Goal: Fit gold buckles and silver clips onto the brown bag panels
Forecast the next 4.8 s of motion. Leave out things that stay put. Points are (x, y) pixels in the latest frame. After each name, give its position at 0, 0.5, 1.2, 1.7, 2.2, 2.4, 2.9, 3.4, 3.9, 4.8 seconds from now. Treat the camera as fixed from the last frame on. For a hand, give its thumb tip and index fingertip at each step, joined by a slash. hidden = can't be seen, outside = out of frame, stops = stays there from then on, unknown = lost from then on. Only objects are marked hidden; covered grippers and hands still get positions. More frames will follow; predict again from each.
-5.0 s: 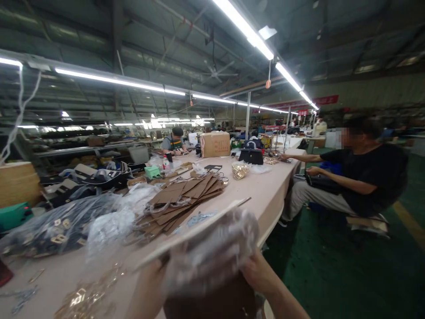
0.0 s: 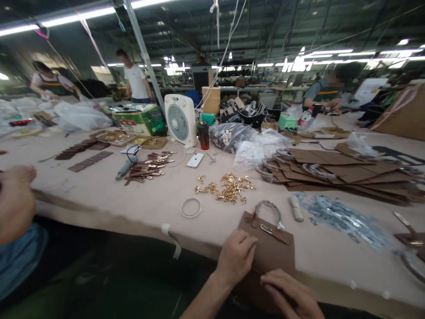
small gold buckle: hidden hidden hidden hidden hidden hidden hidden (239, 194) (299, 222) (295, 221)
left hand: (253, 246)/(260, 242) (185, 234)/(182, 231) (195, 218)/(201, 209) (200, 220)/(204, 219) (201, 216)/(204, 217) (199, 215)/(203, 215) (227, 201)/(227, 195) (247, 200)/(248, 201) (298, 228)/(303, 230) (294, 228)/(302, 229)
right hand: (270, 285)/(262, 279) (226, 244)/(222, 234) (204, 217)/(200, 212) (206, 223)/(205, 224) (204, 221)/(201, 220) (202, 227)/(198, 228) (287, 219)/(286, 221) (288, 220)/(286, 223) (310, 222)/(301, 216) (301, 222)/(298, 219)

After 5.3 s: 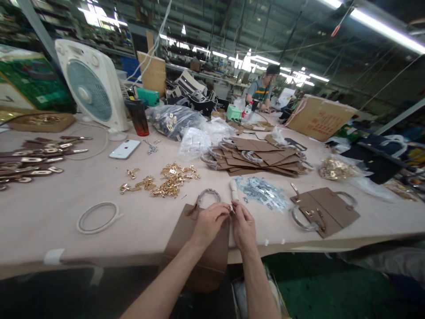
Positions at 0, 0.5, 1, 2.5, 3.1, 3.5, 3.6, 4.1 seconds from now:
left hand: (227, 214)/(231, 215) (226, 215)/(225, 213) (222, 212)/(226, 208) (226, 210)/(229, 206) (230, 214)/(232, 211) (231, 216)/(234, 212) stops
right hand: (237, 207)/(233, 203) (228, 209)/(224, 208) (228, 208)/(225, 205) (234, 214)/(236, 209) (236, 217)/(235, 218) (238, 215)/(234, 215) (238, 214)/(234, 216) (239, 215)/(235, 210)

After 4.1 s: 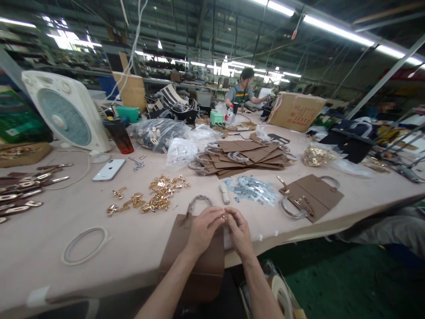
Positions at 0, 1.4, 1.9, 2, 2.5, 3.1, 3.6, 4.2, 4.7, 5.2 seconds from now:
small gold buckle: (224, 216) (222, 218) (200, 225) (200, 227) (204, 229) (201, 230) (203, 231) (205, 230) (204, 227) (205, 226)
left hand: (223, 219)/(227, 214) (194, 225)/(190, 209) (200, 234)/(196, 217) (200, 235)/(195, 218) (196, 234)/(196, 220) (198, 235)/(185, 214) (197, 224)/(195, 225) stops
right hand: (229, 216)/(225, 212) (227, 219)/(225, 216) (204, 221)/(201, 223) (204, 224)/(202, 226) (209, 229)/(208, 232) (207, 226)/(207, 230) (208, 234)/(204, 230) (207, 233)/(206, 233) (209, 234)/(206, 227) (212, 235)/(207, 231)

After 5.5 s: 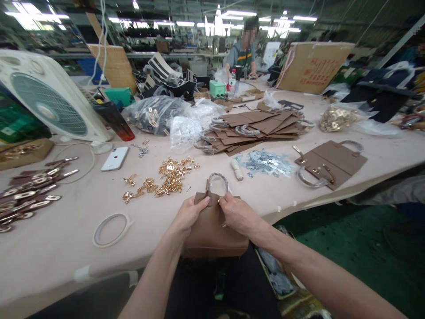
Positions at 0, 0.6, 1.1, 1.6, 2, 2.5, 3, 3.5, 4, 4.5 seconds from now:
brown bag panel with wrapped handle: (214, 227) (215, 227) (213, 225) (211, 227) (213, 226) (221, 222) (225, 223) (216, 218) (217, 227) (219, 216)
left hand: (214, 199)/(212, 202) (214, 199)/(211, 202) (213, 198)/(211, 202) (213, 196)/(212, 199) (212, 196)/(211, 197) (207, 198)/(207, 194) (216, 200)/(209, 204) (206, 198)/(206, 196) (205, 198)/(206, 195) (207, 205)/(209, 204)
right hand: (226, 209)/(223, 206) (224, 204)/(224, 207) (225, 205)/(223, 206) (226, 209)/(219, 203) (223, 217)/(217, 201) (261, 179)/(258, 174) (201, 165)/(198, 161) (188, 160)/(182, 159) (162, 201)/(148, 187) (149, 190)/(149, 193)

